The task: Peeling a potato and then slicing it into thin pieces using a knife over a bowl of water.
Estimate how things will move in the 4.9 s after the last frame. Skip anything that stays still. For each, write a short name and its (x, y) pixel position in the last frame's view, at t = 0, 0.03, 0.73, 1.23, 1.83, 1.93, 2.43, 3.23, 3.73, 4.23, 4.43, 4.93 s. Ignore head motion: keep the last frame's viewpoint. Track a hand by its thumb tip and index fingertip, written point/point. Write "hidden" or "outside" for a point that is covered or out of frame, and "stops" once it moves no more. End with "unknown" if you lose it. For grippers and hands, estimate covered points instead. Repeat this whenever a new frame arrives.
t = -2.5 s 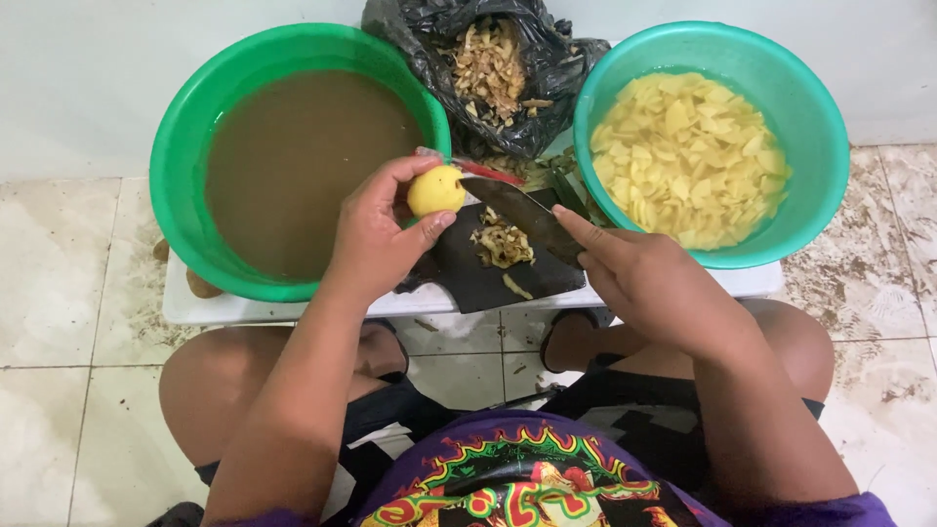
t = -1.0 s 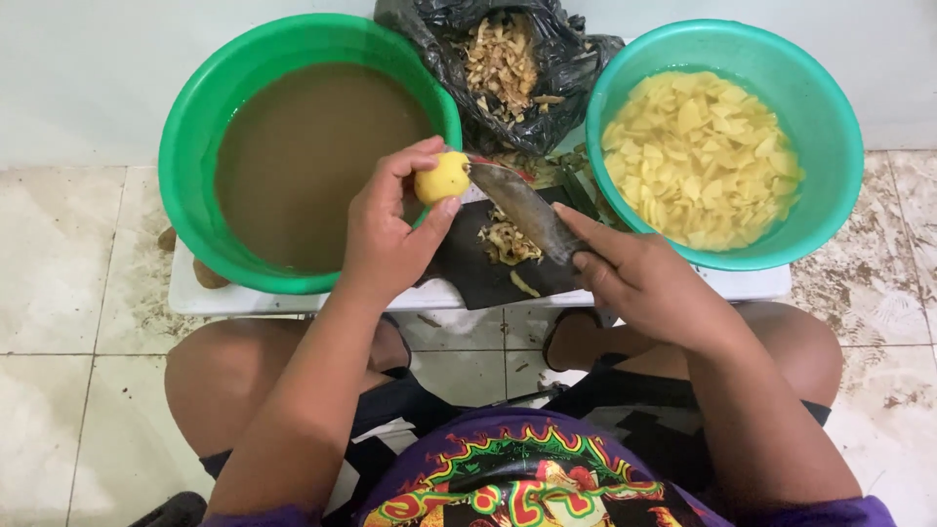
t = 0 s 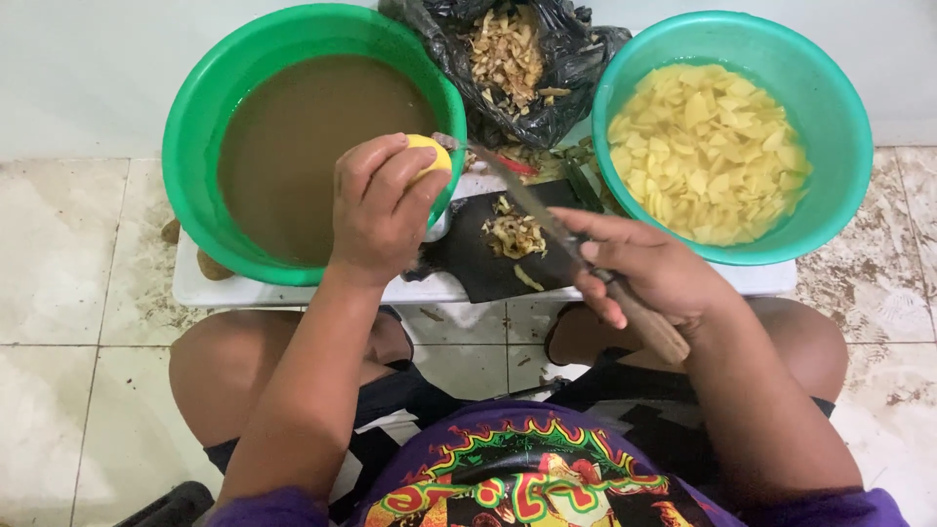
peeled yellow potato: (426, 155) (427, 155) (478, 226) (478, 227) (476, 201) (457, 192) (440, 184) (446, 166) (449, 164) (450, 163) (451, 161) (442, 157)
large knife with wooden handle: (571, 249) (576, 243) (580, 216) (586, 214) (575, 214) (571, 230) (561, 241) (557, 242) (558, 240) (558, 246) (557, 248) (560, 259)
left hand: (443, 166)/(446, 173) (442, 167)/(445, 173) (521, 224)/(499, 213) (513, 221)/(507, 223) (467, 205)/(475, 171) (452, 196)/(448, 161) (415, 175)/(433, 150) (452, 185)/(435, 137) (459, 189)/(436, 143) (426, 176)/(423, 162) (442, 187)/(425, 159) (456, 194)/(442, 184)
right hand: (591, 251)/(549, 212) (597, 247)/(556, 206) (599, 229)/(577, 180) (601, 219)/(584, 170) (599, 230)/(579, 178) (598, 247)/(576, 187) (590, 270)/(561, 209) (584, 265)/(558, 204) (580, 266)/(559, 202) (578, 265)/(553, 203) (579, 267)/(555, 204) (578, 268)/(546, 210)

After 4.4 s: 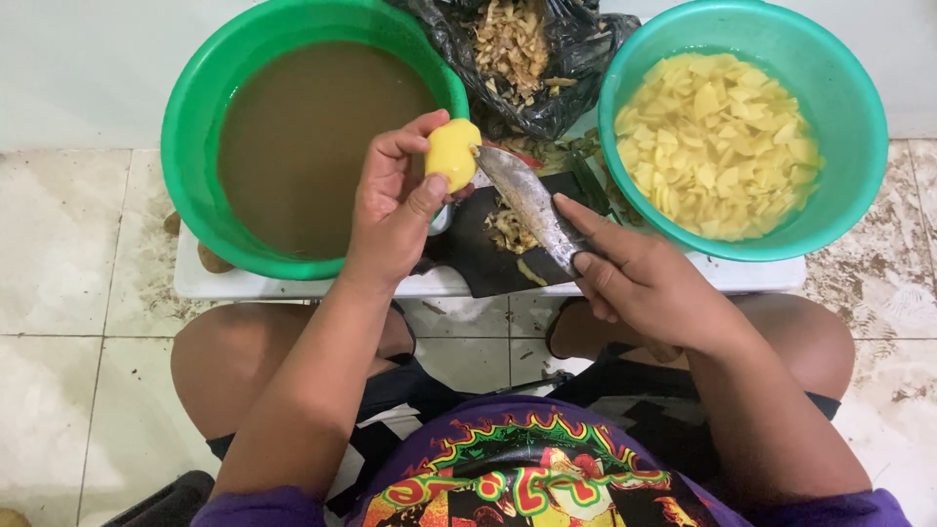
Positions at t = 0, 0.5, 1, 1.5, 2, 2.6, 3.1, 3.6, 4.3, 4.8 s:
peeled yellow potato: (452, 154) (443, 150) (437, 150) (467, 178) (446, 178) (438, 173) stops
large knife with wooden handle: (561, 243) (564, 254) (584, 246) (594, 211) (565, 228) (563, 235) (560, 240) (562, 240) (559, 263) (604, 225)
left hand: (443, 180)/(426, 151) (458, 187)/(443, 177) (446, 174)/(457, 192) (454, 203)/(454, 154) (440, 195)/(449, 148) (434, 190)/(443, 139) (441, 178)/(431, 140) (446, 174)/(447, 132) (455, 181)/(425, 169) (436, 183)/(434, 174)
right hand: (583, 262)/(559, 197) (582, 263)/(550, 204) (596, 248)/(558, 198) (611, 223)/(599, 152) (589, 254)/(573, 186) (588, 267)/(567, 200) (581, 266)/(560, 199) (584, 267)/(562, 198) (575, 272)/(541, 214) (616, 232)/(590, 170)

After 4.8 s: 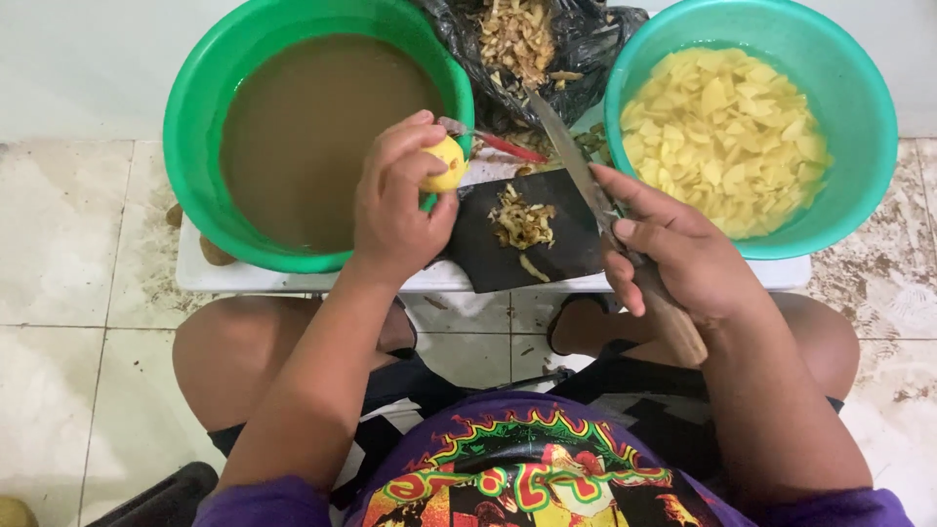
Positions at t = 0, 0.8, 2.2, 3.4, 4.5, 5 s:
peeled yellow potato: (442, 164) (472, 212) (450, 194) (448, 172) (435, 166) (449, 194)
large knife with wooden handle: (609, 222) (597, 212) (562, 240) (552, 249) (569, 267) (607, 224)
left hand: (440, 177)/(438, 168) (501, 212)/(481, 192) (436, 186)/(455, 164) (457, 184)/(446, 149) (431, 154)/(455, 183) (464, 201)/(457, 172)
right hand: (622, 229)/(595, 167) (608, 221)/(596, 158) (591, 276)/(563, 209) (571, 275)/(553, 202) (579, 266)/(543, 216) (615, 225)/(593, 165)

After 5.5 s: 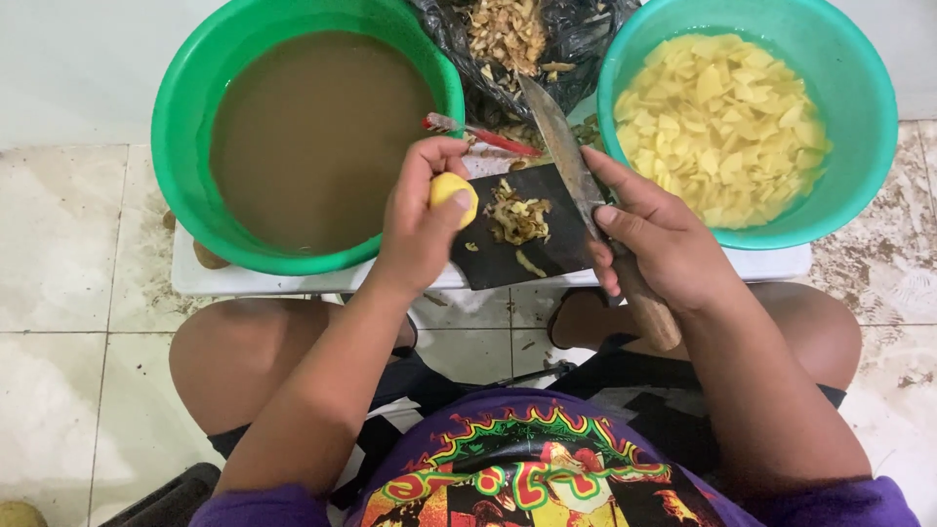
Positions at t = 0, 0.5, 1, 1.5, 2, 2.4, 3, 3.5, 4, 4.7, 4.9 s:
peeled yellow potato: (452, 198) (441, 184) (431, 179) (431, 171) (430, 167) (427, 160) (437, 201) (450, 207) (437, 200) (430, 172) (425, 169)
large knife with wooden handle: (593, 208) (553, 239) (551, 238) (549, 246) (558, 257) (595, 245) (585, 223) (558, 226) (575, 200) (546, 228) (541, 236)
left hand: (463, 196)/(463, 152) (424, 162)/(444, 156) (406, 155)/(431, 149) (423, 174)/(424, 147) (459, 186)/(433, 180) (437, 170)/(450, 183) (490, 207)/(445, 172) (485, 214)/(427, 114) (469, 210)/(414, 117) (401, 150)/(421, 133) (397, 150)/(415, 131)
right hand: (602, 211)/(588, 149) (576, 263)/(552, 197) (573, 267)/(548, 199) (569, 268)/(545, 199) (571, 268)/(540, 206) (598, 249)/(553, 189) (590, 225)/(567, 164) (571, 242)/(557, 176) (587, 222)/(585, 155) (568, 253)/(545, 193) (563, 258)/(537, 201)

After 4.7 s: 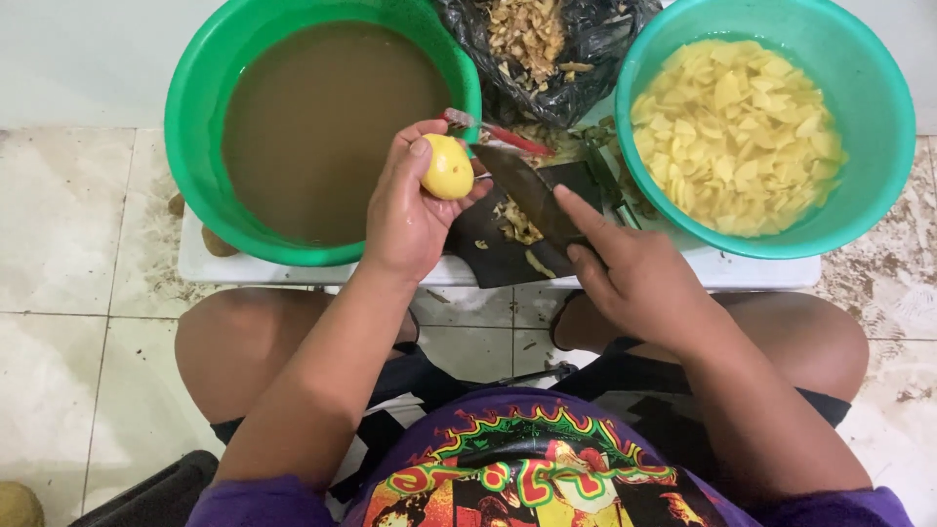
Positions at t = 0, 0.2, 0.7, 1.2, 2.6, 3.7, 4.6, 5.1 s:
peeled yellow potato: (447, 167) (442, 164) (445, 162) (446, 161) (459, 182) (475, 217) (445, 182) (449, 179)
large knife with wooden handle: (561, 228) (555, 236) (554, 240) (556, 248) (589, 230) (578, 225) (562, 235) (560, 228)
left hand: (420, 144)/(439, 127) (415, 144)/(433, 126) (432, 150)/(436, 127) (450, 159)/(431, 138) (465, 197)/(451, 151) (476, 179)/(477, 138) (395, 135)/(450, 142) (411, 143)/(441, 138)
right hand: (582, 255)/(561, 193) (577, 260)/(553, 201) (579, 260)/(555, 201) (571, 265)/(549, 207) (597, 232)/(580, 167) (600, 247)/(580, 183) (575, 246)/(562, 216) (568, 251)/(565, 208)

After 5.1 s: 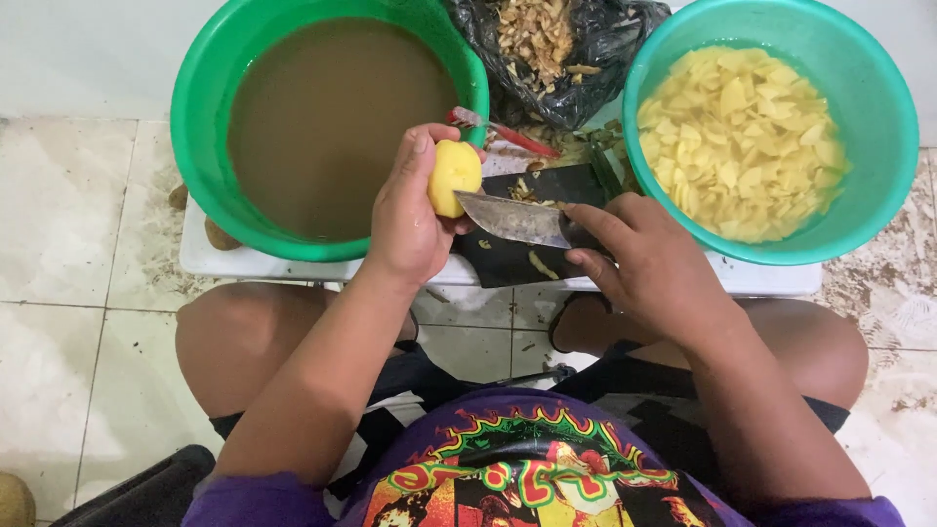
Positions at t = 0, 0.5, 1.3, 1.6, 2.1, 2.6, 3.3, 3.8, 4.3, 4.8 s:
peeled yellow potato: (455, 177) (475, 194) (451, 179) (447, 172) (459, 180) (503, 234) (471, 196) (482, 186) (456, 163) (448, 160)
large knife with wooden handle: (565, 228) (563, 223) (576, 214) (581, 214) (599, 197) (641, 180) (598, 195) (590, 204) (578, 209) (570, 215)
left hand: (418, 140)/(448, 136) (436, 159)/(476, 154) (445, 184)/(450, 135) (480, 194)/(451, 141) (489, 179)/(467, 137) (520, 251)/(537, 194) (451, 163)/(478, 153) (452, 156)/(462, 157) (458, 174)/(449, 125) (465, 176)/(439, 127)
right hand: (572, 252)/(570, 209) (570, 250)/(570, 205) (585, 238)/(587, 197) (584, 236)/(589, 195) (605, 224)/(628, 177) (634, 209)/(673, 167) (607, 206)/(611, 217) (603, 213)/(603, 211) (587, 233)/(589, 209) (576, 238)/(581, 217)

